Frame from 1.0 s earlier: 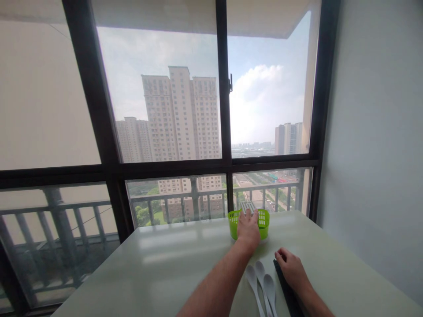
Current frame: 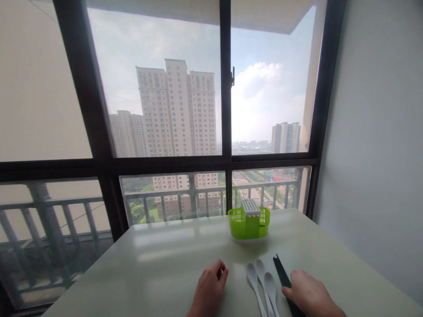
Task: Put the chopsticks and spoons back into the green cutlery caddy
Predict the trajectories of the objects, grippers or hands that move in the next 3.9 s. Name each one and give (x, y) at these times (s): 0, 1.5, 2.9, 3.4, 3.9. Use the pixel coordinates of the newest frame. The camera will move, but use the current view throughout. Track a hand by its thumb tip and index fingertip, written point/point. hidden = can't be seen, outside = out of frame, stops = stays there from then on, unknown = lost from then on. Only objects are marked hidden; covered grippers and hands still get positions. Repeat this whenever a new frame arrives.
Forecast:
pair of black chopsticks: hidden (288, 278) (234, 265) (234, 270) (230, 257)
left hand: (225, 271)/(225, 277) (225, 269)/(223, 279) (234, 284)/(234, 284) (232, 297)/(234, 299) unknown

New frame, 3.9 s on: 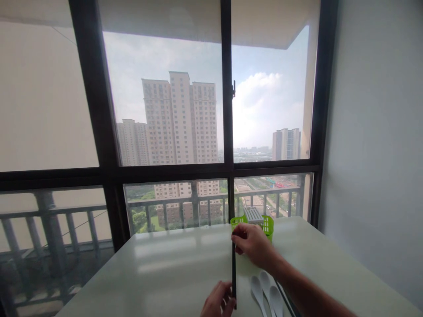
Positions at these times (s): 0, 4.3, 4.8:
pair of black chopsticks: (234, 269) (243, 221) (243, 221)
pair of black chopsticks: (288, 300) (237, 235) (241, 220)
right hand: (234, 234)/(235, 237) (237, 210)/(239, 213) (238, 202)/(239, 204)

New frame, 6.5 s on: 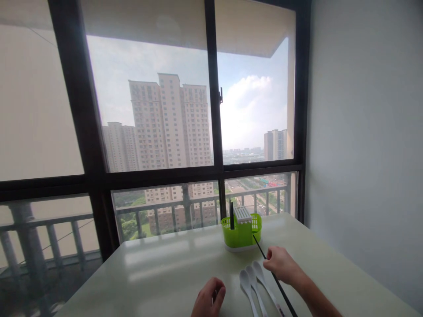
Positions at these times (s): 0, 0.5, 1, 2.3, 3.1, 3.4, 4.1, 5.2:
pair of black chopsticks: (275, 276) (224, 274) (224, 281) (230, 219) stops
white plastic spoon: (266, 287) (266, 287) (266, 287) (266, 287) (266, 287) (270, 290) (236, 211) (233, 228)
left hand: (226, 287)/(224, 295) (229, 294)/(232, 297) (227, 295)/(227, 301) (226, 295)/(228, 299) (225, 290)/(226, 298) (224, 290)/(225, 298) (224, 291)/(223, 299) (225, 294)/(226, 301)
right hand: (267, 263)/(267, 264) (222, 273)/(225, 271) (222, 268)/(224, 274) (227, 205)/(230, 207) (252, 247)/(253, 247) (260, 267)/(256, 265) (245, 209)/(242, 210) (257, 273)/(251, 271)

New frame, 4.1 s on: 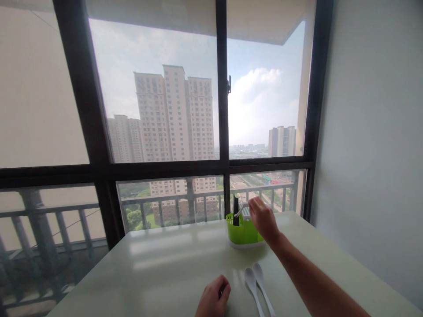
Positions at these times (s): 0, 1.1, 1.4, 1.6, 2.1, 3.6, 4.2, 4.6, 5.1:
white plastic spoon: (243, 208) (238, 224) (238, 224) (238, 224) hidden hidden hidden hidden hidden
white plastic spoon: (264, 288) (264, 289) (268, 259) (250, 219) (235, 222) hidden hidden hidden hidden
white plastic spoon: (254, 291) (254, 291) (254, 291) (254, 291) (254, 291) (236, 220) stops
right hand: (252, 205)/(248, 206) (262, 270)/(255, 268) (267, 235)/(263, 236) (261, 205)/(258, 206) (239, 222)/(236, 226) (239, 217)/(235, 220) (246, 224)/(239, 219) (230, 276)/(230, 284) (248, 217)/(256, 204)

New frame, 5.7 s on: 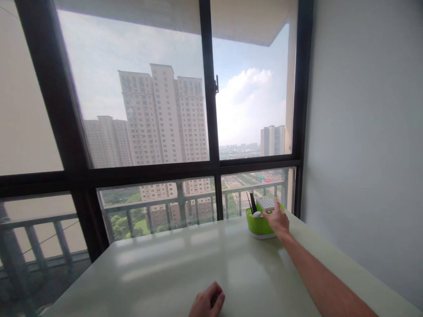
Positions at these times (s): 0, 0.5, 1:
green cutlery caddy: (265, 221) (283, 216) (285, 216)
right hand: (265, 210)/(276, 198) (285, 206)/(298, 196) (245, 273)/(252, 287)

